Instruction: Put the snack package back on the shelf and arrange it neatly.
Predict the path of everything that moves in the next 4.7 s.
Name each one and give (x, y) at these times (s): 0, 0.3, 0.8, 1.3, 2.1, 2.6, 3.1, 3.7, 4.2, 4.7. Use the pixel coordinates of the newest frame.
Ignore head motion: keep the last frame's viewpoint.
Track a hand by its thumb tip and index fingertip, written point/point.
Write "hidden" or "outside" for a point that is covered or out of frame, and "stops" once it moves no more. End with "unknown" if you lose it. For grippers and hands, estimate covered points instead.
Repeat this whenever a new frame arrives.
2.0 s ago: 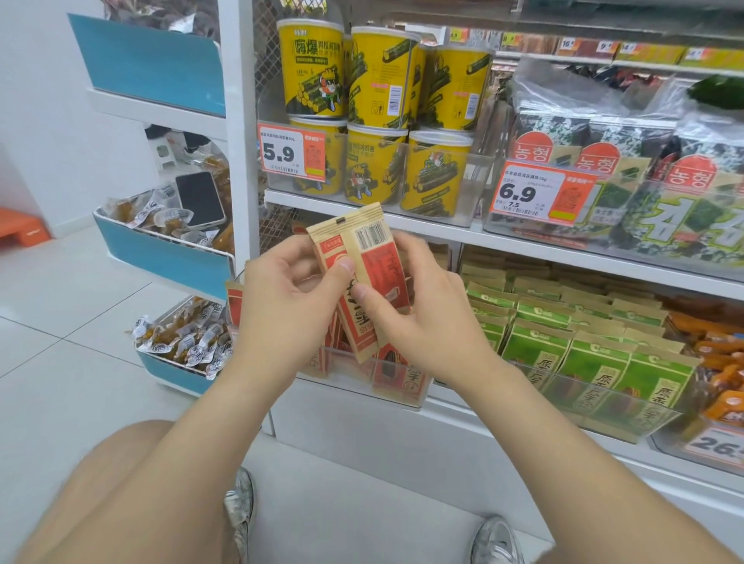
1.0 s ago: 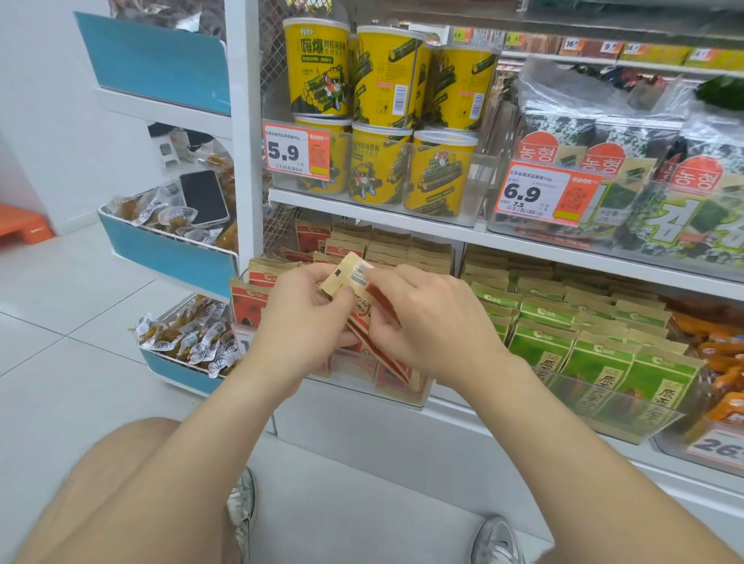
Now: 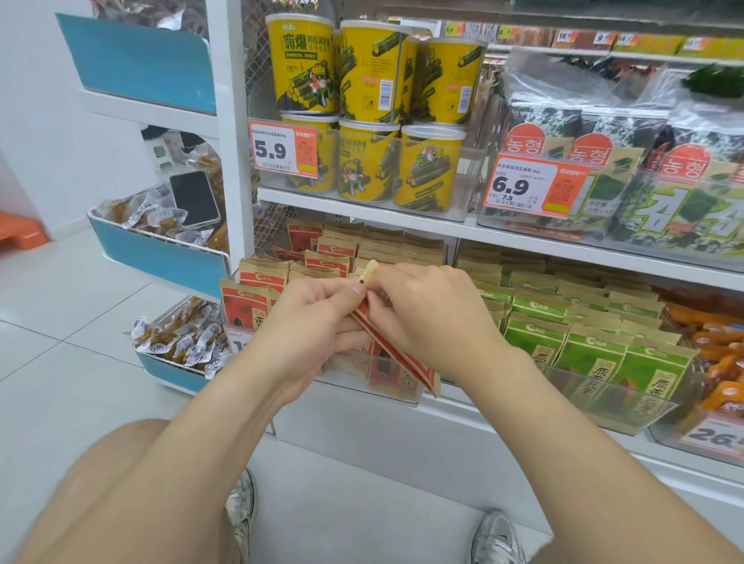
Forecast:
red sunflower seed packet: (389, 331) (386, 333) (388, 333) (370, 325) (366, 314) (362, 307) (351, 283) (346, 286) (340, 277) (350, 271)
left hand: (358, 293)/(382, 304) (353, 293)/(371, 314) (347, 290)/(375, 300) (336, 268)/(352, 279) (361, 295)/(363, 270) (344, 266)/(346, 261) (315, 278)/(323, 286) (313, 260)/(348, 273) (311, 269)/(348, 270) (331, 253)/(351, 249)
right hand: (373, 288)/(383, 297) (373, 284)/(385, 287) (374, 274)/(372, 286) (354, 295)/(363, 262) (372, 289)/(371, 282) (363, 290)/(376, 256) (377, 305)/(356, 261) (352, 271)/(365, 273) (351, 281)/(352, 271) (377, 273)/(380, 271)

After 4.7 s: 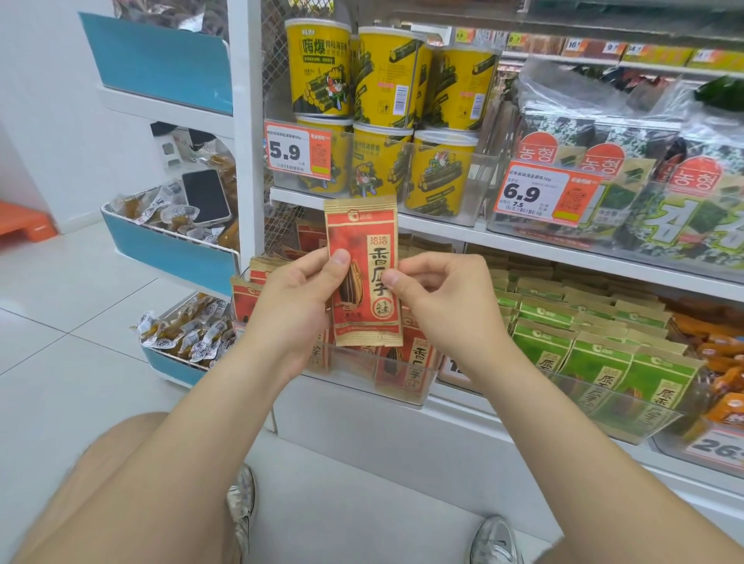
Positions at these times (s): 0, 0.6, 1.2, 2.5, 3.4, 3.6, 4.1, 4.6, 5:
red sunflower seed packet: (364, 272) (354, 310) (354, 335) (355, 348) stops
red sunflower seed packet: hidden hidden hidden (376, 283) (378, 247) (381, 233) (391, 269) (413, 277) (412, 280)
left hand: (344, 254)/(364, 250) (322, 307)/(344, 287) (327, 314)/(366, 288) (363, 309)/(335, 331) (367, 266)/(339, 240) (377, 244)/(378, 220) (367, 222)/(400, 246) (397, 244)/(408, 246) (397, 243)/(406, 250)
right hand: (389, 275)/(391, 273) (365, 301)/(380, 299) (364, 337)/(368, 306) (389, 286)/(384, 283) (419, 233)/(416, 226) (422, 225)/(440, 202) (419, 255)/(410, 244) (418, 238)/(412, 228) (420, 248)/(408, 263)

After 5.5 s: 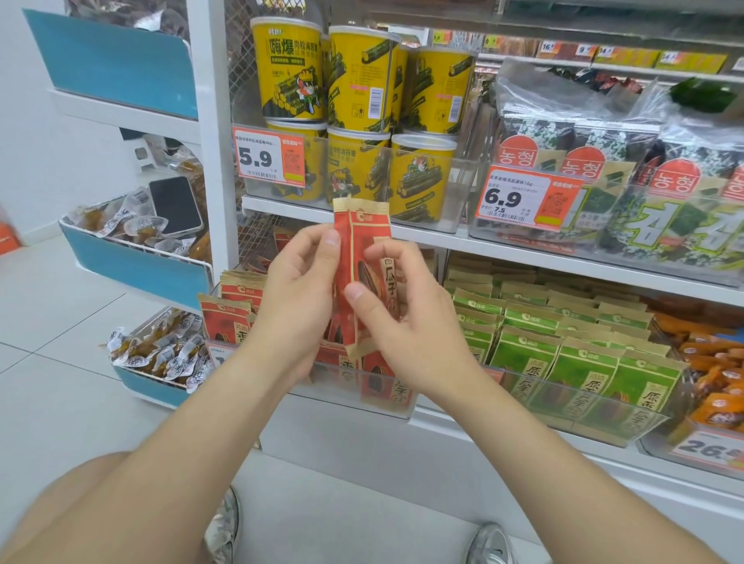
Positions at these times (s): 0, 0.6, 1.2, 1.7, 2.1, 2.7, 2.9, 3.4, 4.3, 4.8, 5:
red sunflower seed packet: (364, 277) (395, 226) (384, 236) (380, 235) (381, 240) (383, 246) (378, 246) (382, 250) (394, 247) (368, 251) (348, 262)
left hand: (336, 240)/(358, 237) (376, 284)/(394, 236) (369, 299)/(375, 238) (359, 298)/(369, 238) (357, 301)/(365, 241) (358, 307)/(370, 244) (354, 308)/(370, 243) (355, 316)/(374, 251) (367, 284)/(385, 264) (344, 269)/(356, 246) (361, 246)/(356, 240)
right hand: (349, 287)/(367, 259) (383, 255)/(410, 252) (377, 261)/(384, 301) (377, 281)/(381, 308) (377, 289)/(376, 313) (371, 323)/(383, 327) (369, 324)/(377, 328) (355, 334)/(389, 319) (392, 253)/(399, 249) (380, 299)/(379, 258) (352, 328)/(352, 295)

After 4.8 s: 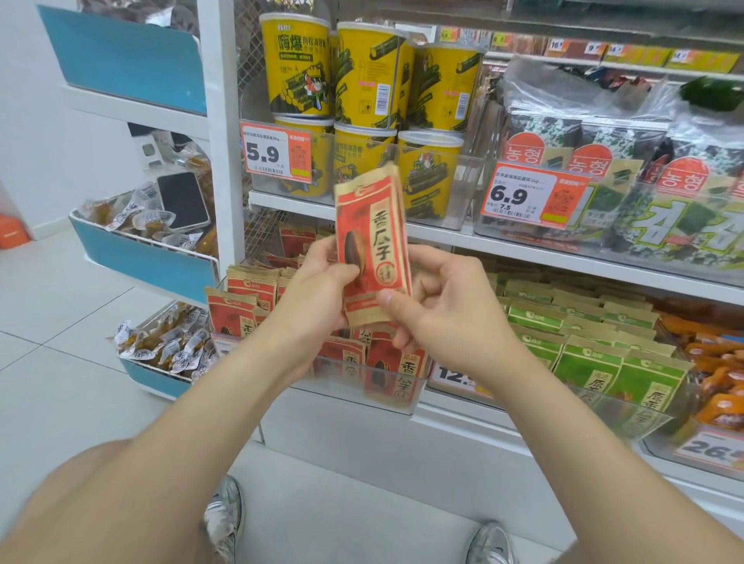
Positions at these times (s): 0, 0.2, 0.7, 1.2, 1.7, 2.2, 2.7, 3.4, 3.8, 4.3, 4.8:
red sunflower seed packet: (373, 247) (354, 257) (345, 264) (374, 287) (379, 307) (371, 299) (369, 293) (353, 269) (341, 262) (353, 285) (355, 321)
left hand: (349, 265)/(361, 241) (367, 241)/(362, 236) (338, 231)/(376, 260) (401, 283)/(378, 240) (394, 268)/(410, 270) (377, 255)/(428, 270) (364, 243)/(404, 271) (358, 227)/(366, 238) (352, 220)/(356, 243) (353, 243)/(361, 246) (350, 236)/(370, 264)
right hand: (385, 294)/(384, 254) (356, 322)/(357, 290) (363, 310)/(363, 269) (399, 256)/(392, 256) (410, 256)/(394, 259) (376, 293)/(386, 268) (367, 330)/(386, 284) (330, 355)/(359, 283) (349, 339)/(346, 271) (360, 308)/(359, 323) (400, 254)/(381, 285)

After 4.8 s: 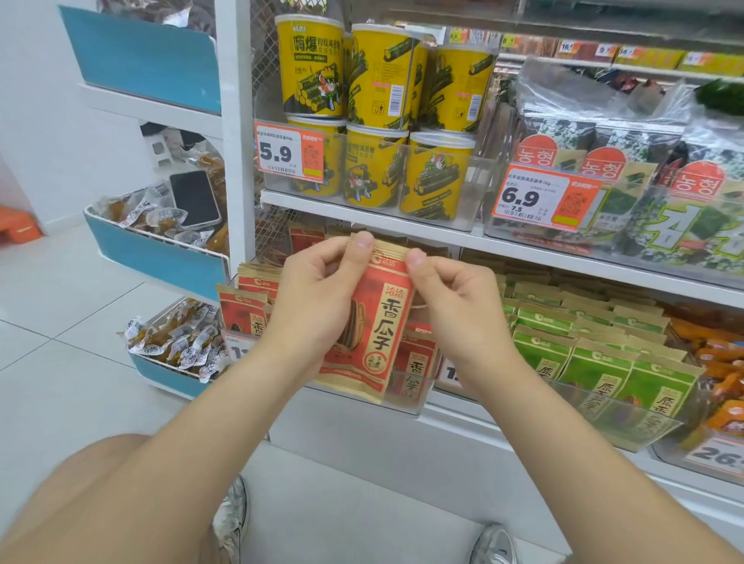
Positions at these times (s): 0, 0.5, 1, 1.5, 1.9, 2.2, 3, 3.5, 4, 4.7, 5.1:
red sunflower seed packet: (366, 320) (370, 318) (404, 261) (392, 255) (402, 258) (368, 272) (380, 312) (399, 325) (394, 323) (365, 253) (364, 265)
left hand: (362, 235)/(382, 264) (331, 225)/(373, 251) (387, 249)/(396, 266) (374, 233)/(391, 263) (369, 247)/(378, 233) (364, 237)/(384, 236) (396, 263)/(371, 235) (383, 262)/(386, 277) (393, 312)/(381, 277) (354, 239)/(342, 234) (369, 253)/(359, 235)
right hand: (412, 254)/(392, 284) (397, 255)/(383, 290) (437, 245)/(436, 305) (413, 246)/(384, 262) (398, 274)/(394, 247) (368, 299)/(374, 241) (410, 266)/(406, 291) (422, 260)/(421, 292) (426, 263)/(424, 294) (393, 287)/(408, 254) (384, 285)/(403, 230)

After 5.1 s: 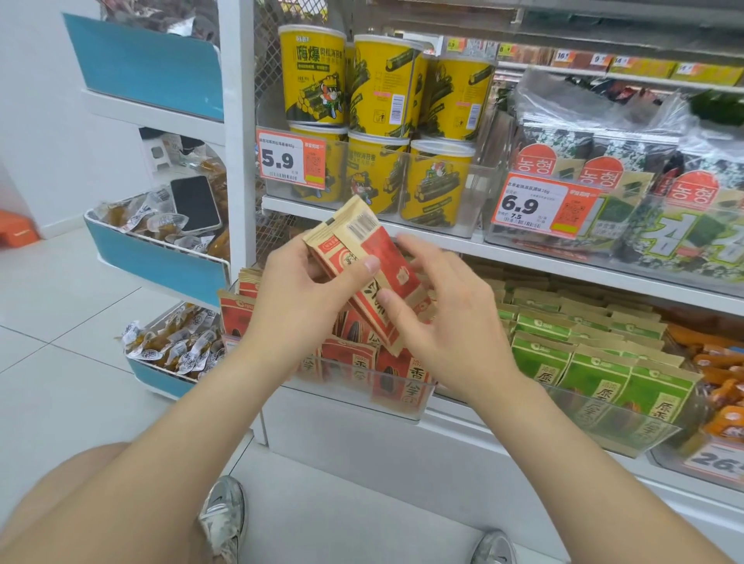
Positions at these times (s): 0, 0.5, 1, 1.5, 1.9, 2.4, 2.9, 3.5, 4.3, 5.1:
red sunflower seed packet: (366, 272) (370, 303) (394, 324) (409, 332) (404, 331) (387, 291) (393, 276) (357, 300) (363, 323) hidden
red sunflower seed packet: hidden hidden hidden hidden hidden hidden hidden hidden (363, 302) (427, 248)
left hand: (371, 260)/(362, 242) (369, 275)/(368, 276) (375, 276)/(367, 317) (379, 295)/(400, 315) (382, 272)/(396, 296) (340, 262)/(356, 268) (340, 333)/(353, 303) (346, 320)/(335, 331) (338, 326)/(361, 321) (350, 259)/(350, 249)
right hand: (386, 291)/(404, 237) (399, 286)/(398, 275) (397, 272)/(403, 286) (409, 269)/(400, 284) (388, 278)/(399, 275) (389, 313)/(391, 278) (405, 257)/(411, 255) (372, 284)/(364, 300) (377, 293)/(365, 283) (464, 205)/(470, 221)

